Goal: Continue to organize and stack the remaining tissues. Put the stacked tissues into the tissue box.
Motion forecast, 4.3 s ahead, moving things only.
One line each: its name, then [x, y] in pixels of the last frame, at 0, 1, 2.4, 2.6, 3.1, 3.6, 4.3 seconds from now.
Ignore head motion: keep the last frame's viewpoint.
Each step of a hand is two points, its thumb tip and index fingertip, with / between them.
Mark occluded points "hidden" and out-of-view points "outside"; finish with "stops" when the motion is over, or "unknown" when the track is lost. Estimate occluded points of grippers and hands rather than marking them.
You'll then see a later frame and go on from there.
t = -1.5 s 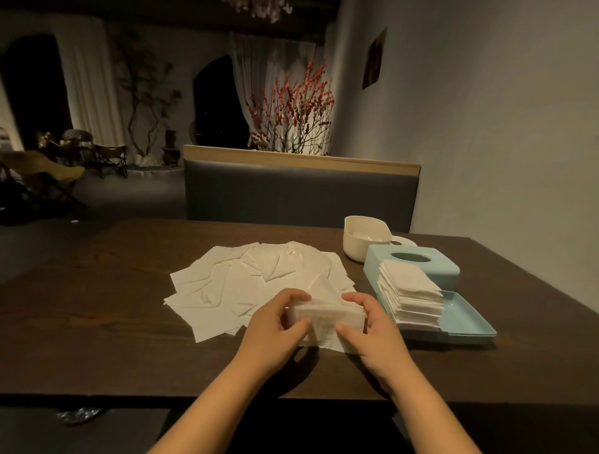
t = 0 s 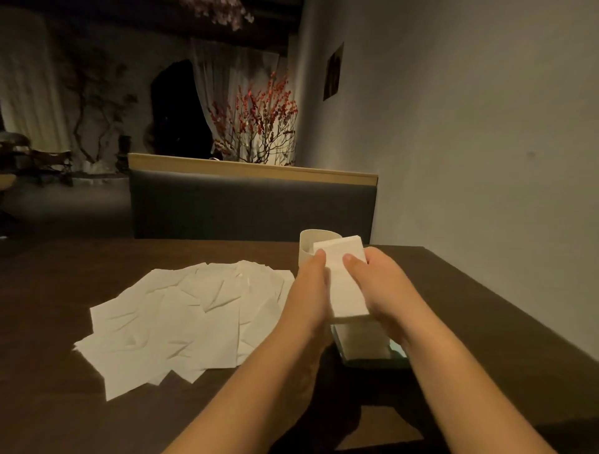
bundle of white tissues: [343, 276] [360, 294] [352, 293] stops
bundle of white tissues: hidden hidden hidden [212, 347] [202, 329] [194, 302] [218, 300]
left hand: [321, 249]/[331, 260] [336, 275]/[344, 285] [184, 276]/[190, 277] [185, 280]/[191, 281] [172, 277]/[179, 279] [158, 267]/[171, 270] [172, 258]/[198, 280]
right hand: [346, 251]/[345, 253] [365, 262]/[356, 285] [224, 315]/[213, 313] [188, 376]/[192, 337] [202, 332]/[192, 319] [211, 288]/[203, 297] [227, 275]/[224, 272]

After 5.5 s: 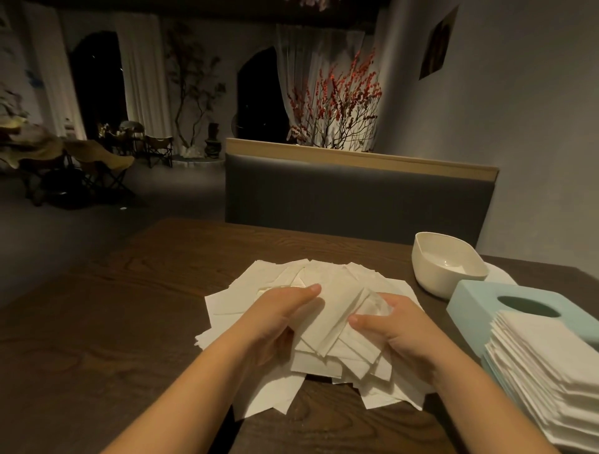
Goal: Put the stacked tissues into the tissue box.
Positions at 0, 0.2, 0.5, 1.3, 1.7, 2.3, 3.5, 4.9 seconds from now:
bundle of white tissues: [339, 328] [337, 323] [340, 313] [358, 284] [348, 308] [351, 310] [334, 290] [341, 293]
left hand: [323, 293]/[322, 306] [318, 300]/[324, 309] [309, 298]/[324, 300] [307, 289]/[316, 284] [327, 295]/[341, 299] [314, 287]/[327, 293] [320, 271]/[330, 279] [337, 287]/[350, 282]
right hand: [349, 319]/[345, 306] [342, 325]/[340, 309] [352, 313]/[352, 299] [400, 274]/[399, 268] [357, 290]/[360, 277] [363, 297]/[368, 280] [341, 290]/[341, 290] [370, 272]/[377, 271]

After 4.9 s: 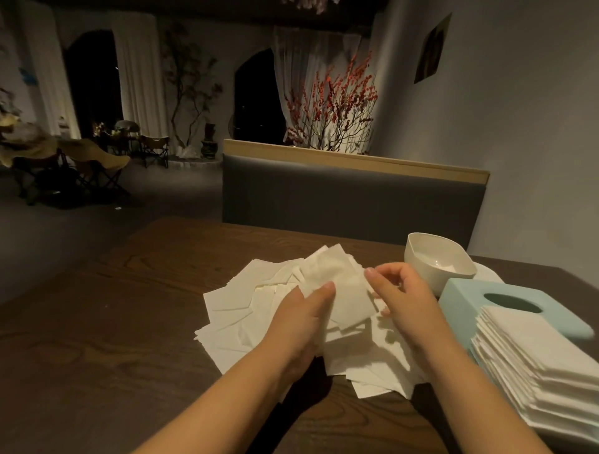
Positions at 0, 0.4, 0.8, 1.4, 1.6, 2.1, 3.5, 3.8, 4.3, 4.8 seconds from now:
bundle of white tissues: [335, 288] [379, 331] [416, 400] [419, 408] [423, 409] [415, 386] [415, 403] [418, 407] [419, 409] [410, 396]
left hand: [331, 283]/[343, 278] [364, 321]/[360, 301] [426, 430]/[394, 322] [405, 364]/[406, 360] [394, 352]/[399, 370] [434, 384]/[394, 315] [393, 395]/[397, 342] [408, 419]/[405, 338] [387, 405]/[408, 341] [393, 391]/[382, 343]
right hand: [363, 268]/[369, 267] [398, 345]/[392, 327] [422, 420]/[428, 372] [432, 412]/[434, 377] [433, 408]/[432, 385] [445, 389]/[435, 374] [420, 403]/[432, 366] [412, 417]/[434, 344] [426, 414]/[433, 355] [428, 417]/[430, 374]

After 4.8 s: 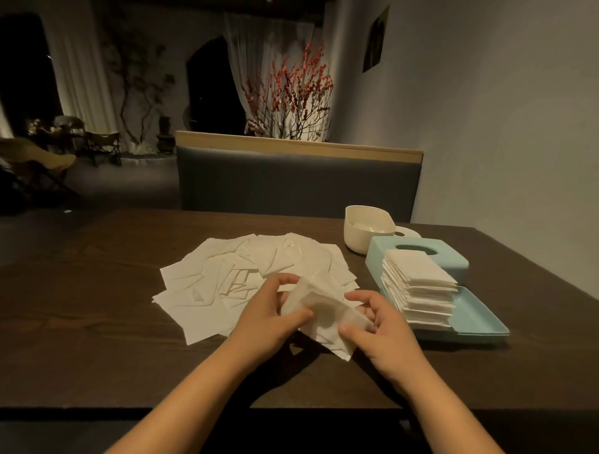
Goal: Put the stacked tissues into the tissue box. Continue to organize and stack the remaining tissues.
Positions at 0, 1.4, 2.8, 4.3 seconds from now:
bundle of white tissues: [326, 315] [332, 320] [427, 244] [422, 266]
left hand: [312, 313]/[304, 280] [318, 335]/[317, 272] [388, 226]/[397, 235] [246, 233]/[248, 231]
right hand: [339, 329]/[341, 299] [333, 338]/[341, 281] [429, 236]/[425, 246] [299, 237]/[288, 233]

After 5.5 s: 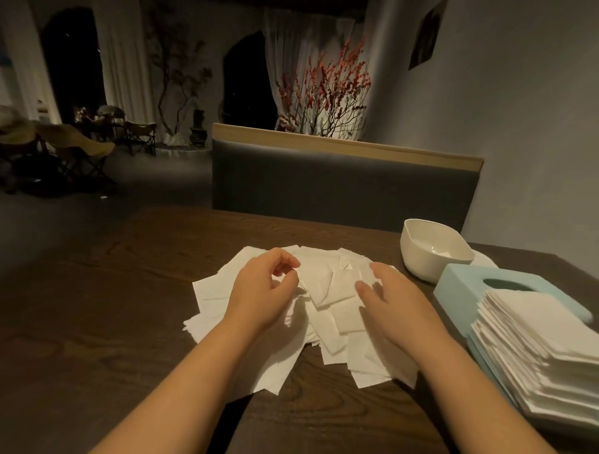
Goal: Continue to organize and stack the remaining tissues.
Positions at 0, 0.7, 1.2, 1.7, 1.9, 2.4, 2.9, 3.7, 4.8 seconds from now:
bundle of white tissues: [354, 304] [351, 299] [366, 268] [361, 275] [388, 247] [379, 296] [369, 292] [343, 268] [337, 287]
left hand: [291, 270]/[301, 265] [301, 277]/[314, 273] [295, 265]/[300, 252] [323, 256]/[332, 259] [308, 248]/[318, 285] [343, 291]/[345, 309] [339, 283]/[344, 300] [323, 258]/[332, 272] [304, 261]/[318, 266]
right hand: [353, 282]/[367, 257] [363, 306]/[361, 277] [395, 261]/[384, 250] [354, 271]/[355, 260] [390, 242]/[378, 241] [367, 284]/[368, 266] [375, 258]/[378, 271] [352, 258]/[350, 249] [347, 264]/[343, 263]

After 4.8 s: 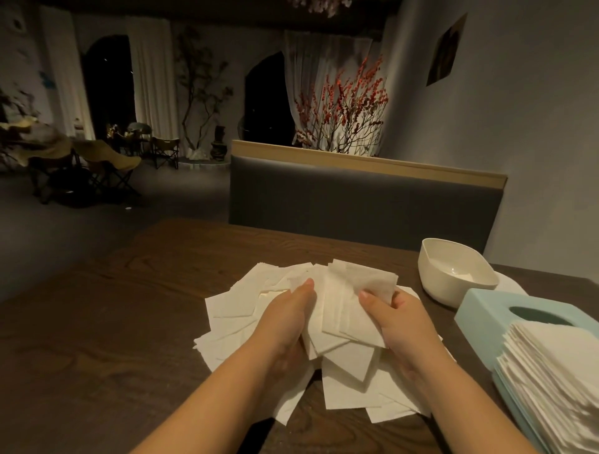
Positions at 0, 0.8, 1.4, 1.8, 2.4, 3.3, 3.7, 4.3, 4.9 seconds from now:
bundle of white tissues: [350, 314] [350, 297] [336, 315] [336, 315] [341, 303] [345, 320] [339, 305] [353, 310] [337, 317]
left hand: [316, 283]/[330, 290] [306, 266]/[324, 286] [318, 267]/[329, 292] [313, 269]/[332, 291] [321, 281]/[325, 283] [327, 287]/[341, 299] [315, 285]/[328, 293] [335, 316]/[349, 315] [318, 278]/[339, 288]
right hand: [361, 288]/[357, 287] [368, 257]/[369, 253] [341, 275]/[334, 278] [342, 270]/[342, 278] [360, 295]/[357, 299] [356, 294]/[349, 285] [396, 259]/[388, 253] [382, 261]/[380, 263] [345, 283]/[352, 308]

